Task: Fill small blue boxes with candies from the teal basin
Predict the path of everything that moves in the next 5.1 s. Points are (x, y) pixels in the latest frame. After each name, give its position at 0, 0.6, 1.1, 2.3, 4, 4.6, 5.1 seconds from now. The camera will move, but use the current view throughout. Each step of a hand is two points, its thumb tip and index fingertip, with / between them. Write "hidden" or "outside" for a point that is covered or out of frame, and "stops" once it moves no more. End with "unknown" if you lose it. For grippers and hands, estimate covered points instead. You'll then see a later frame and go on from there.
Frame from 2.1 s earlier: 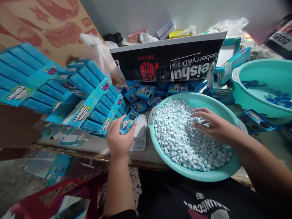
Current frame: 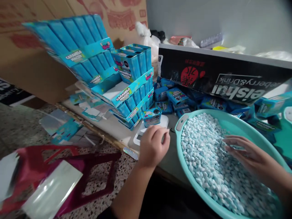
left hand: (164, 132)/(168, 129) (178, 117)/(178, 115) (180, 119)/(177, 115) (178, 121)/(175, 119) (190, 110)/(193, 102) (119, 116)/(107, 105) unknown
right hand: (226, 149)/(224, 146) (228, 149)/(223, 147) (227, 149)/(220, 145) (222, 153)/(214, 147) (186, 127)/(180, 118) (184, 144)/(182, 143) unknown

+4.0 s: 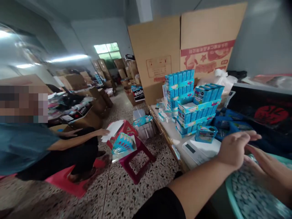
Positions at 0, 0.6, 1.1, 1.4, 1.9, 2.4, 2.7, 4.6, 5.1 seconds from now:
left hand: (249, 135)/(259, 132) (188, 114)/(185, 107) unknown
right hand: (242, 156)/(237, 145) (232, 163)/(230, 166) unknown

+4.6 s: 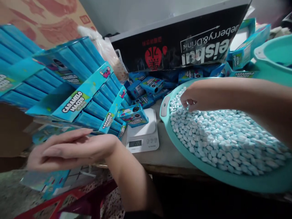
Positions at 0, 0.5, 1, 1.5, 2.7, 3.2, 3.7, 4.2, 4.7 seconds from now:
small blue candy box: (134, 116) (134, 116) (133, 115) (32, 53) (44, 78) hidden hidden hidden hidden
small blue candy box: hidden hidden (291, 102) (291, 102) (291, 102) outside outside (133, 109) (138, 114)

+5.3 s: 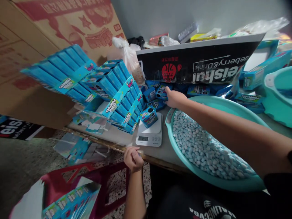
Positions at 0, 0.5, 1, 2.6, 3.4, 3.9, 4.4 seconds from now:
left hand: (134, 151)/(139, 149) (142, 132)/(137, 130) (136, 129)/(129, 130) (134, 130)/(131, 131) (133, 130)/(131, 131) (129, 131)/(128, 133) (131, 130)/(130, 132)
right hand: (166, 102)/(165, 89) (169, 99)/(167, 95) (191, 125)/(188, 128) (192, 117)/(196, 122) (191, 129)/(187, 126) (180, 110)/(179, 113) (150, 109)/(148, 110)

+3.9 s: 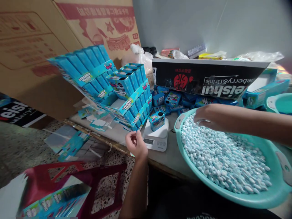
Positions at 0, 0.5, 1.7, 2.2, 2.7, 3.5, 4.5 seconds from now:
left hand: (137, 131)/(135, 133) (139, 131)/(138, 133) (122, 149)/(118, 152) (130, 144)/(124, 147) (130, 144)/(124, 147) (129, 145)/(125, 148) (156, 130)/(152, 122)
right hand: (190, 117)/(189, 120) (161, 112)/(158, 113) (212, 144)/(202, 144) (215, 141)/(210, 144) unknown

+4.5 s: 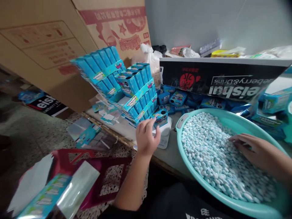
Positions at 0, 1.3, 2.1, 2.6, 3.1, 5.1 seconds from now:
small blue candy box: (160, 119) (116, 81) hidden hidden hidden hidden
small blue candy box: (178, 99) (178, 99) (178, 99) (180, 97) (200, 104) (209, 115)
left hand: (158, 128)/(155, 120) (125, 84)/(120, 72) (156, 94)/(153, 78) (178, 105)/(178, 94) (203, 105)/(190, 105) (218, 122)/(208, 111)
right hand: (233, 142)/(228, 143) (230, 142)/(225, 145) (231, 142)/(226, 145) (220, 158)/(215, 136) (219, 142)/(209, 132) unknown

